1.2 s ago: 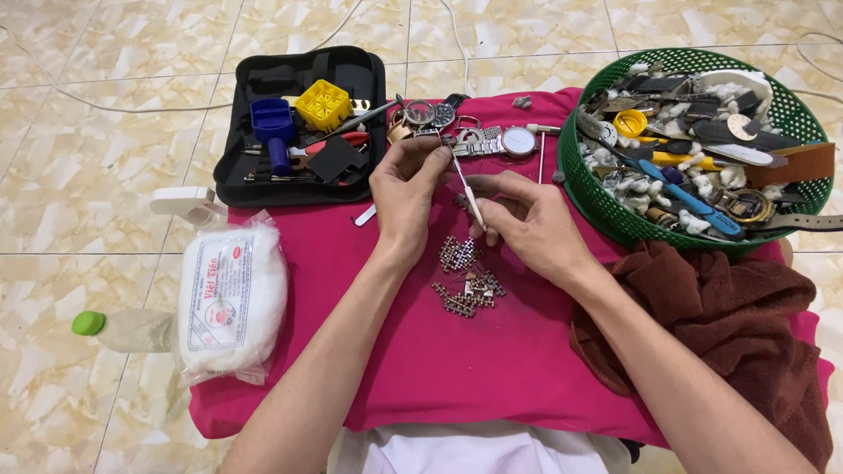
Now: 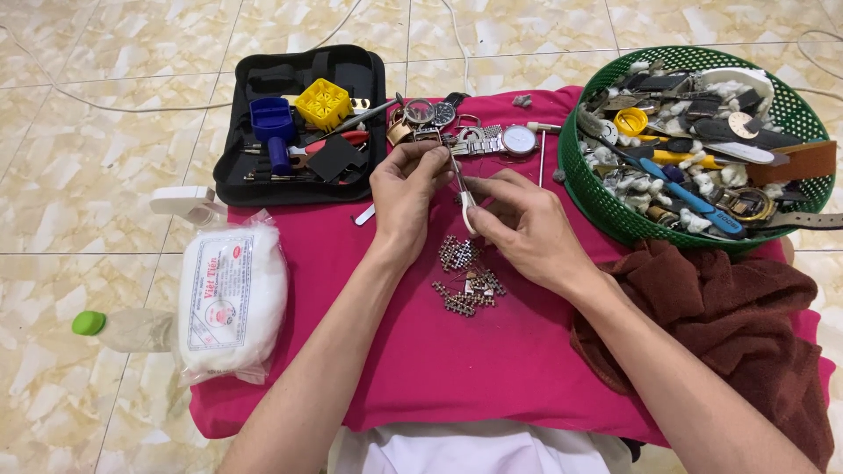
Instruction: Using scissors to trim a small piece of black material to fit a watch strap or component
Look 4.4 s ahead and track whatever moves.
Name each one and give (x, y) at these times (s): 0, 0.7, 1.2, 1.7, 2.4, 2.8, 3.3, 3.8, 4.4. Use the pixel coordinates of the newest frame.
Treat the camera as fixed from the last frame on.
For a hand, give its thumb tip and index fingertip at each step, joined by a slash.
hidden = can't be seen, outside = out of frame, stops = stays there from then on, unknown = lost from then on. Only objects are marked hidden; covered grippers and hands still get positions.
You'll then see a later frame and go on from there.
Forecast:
small white-handled scissors: (465, 194) (498, 157) (495, 172) (506, 169) stops
small metal watch link piece: (465, 203) (465, 203) (465, 203) (465, 203) (469, 206) (461, 190) (450, 168) (449, 167) hidden
tiny black piece of material: (447, 147) (455, 148) (474, 160) (497, 181) (497, 184) hidden hidden hidden hidden
left hand: (446, 150)/(441, 143) (449, 148)/(446, 139) (472, 160)/(467, 148) (466, 178)/(472, 178) (460, 209)/(464, 197) (467, 198)/(465, 192) (445, 173)/(446, 173) (440, 156)/(447, 157) (450, 196)/(445, 200)
right hand: (472, 210)/(462, 182) (516, 176)/(507, 157) (509, 188)/(503, 175) (505, 182)/(503, 178) (506, 186)/(492, 181) (516, 178)/(502, 173) (485, 212)/(472, 209) (482, 218)/(464, 213) (502, 182)/(489, 181)

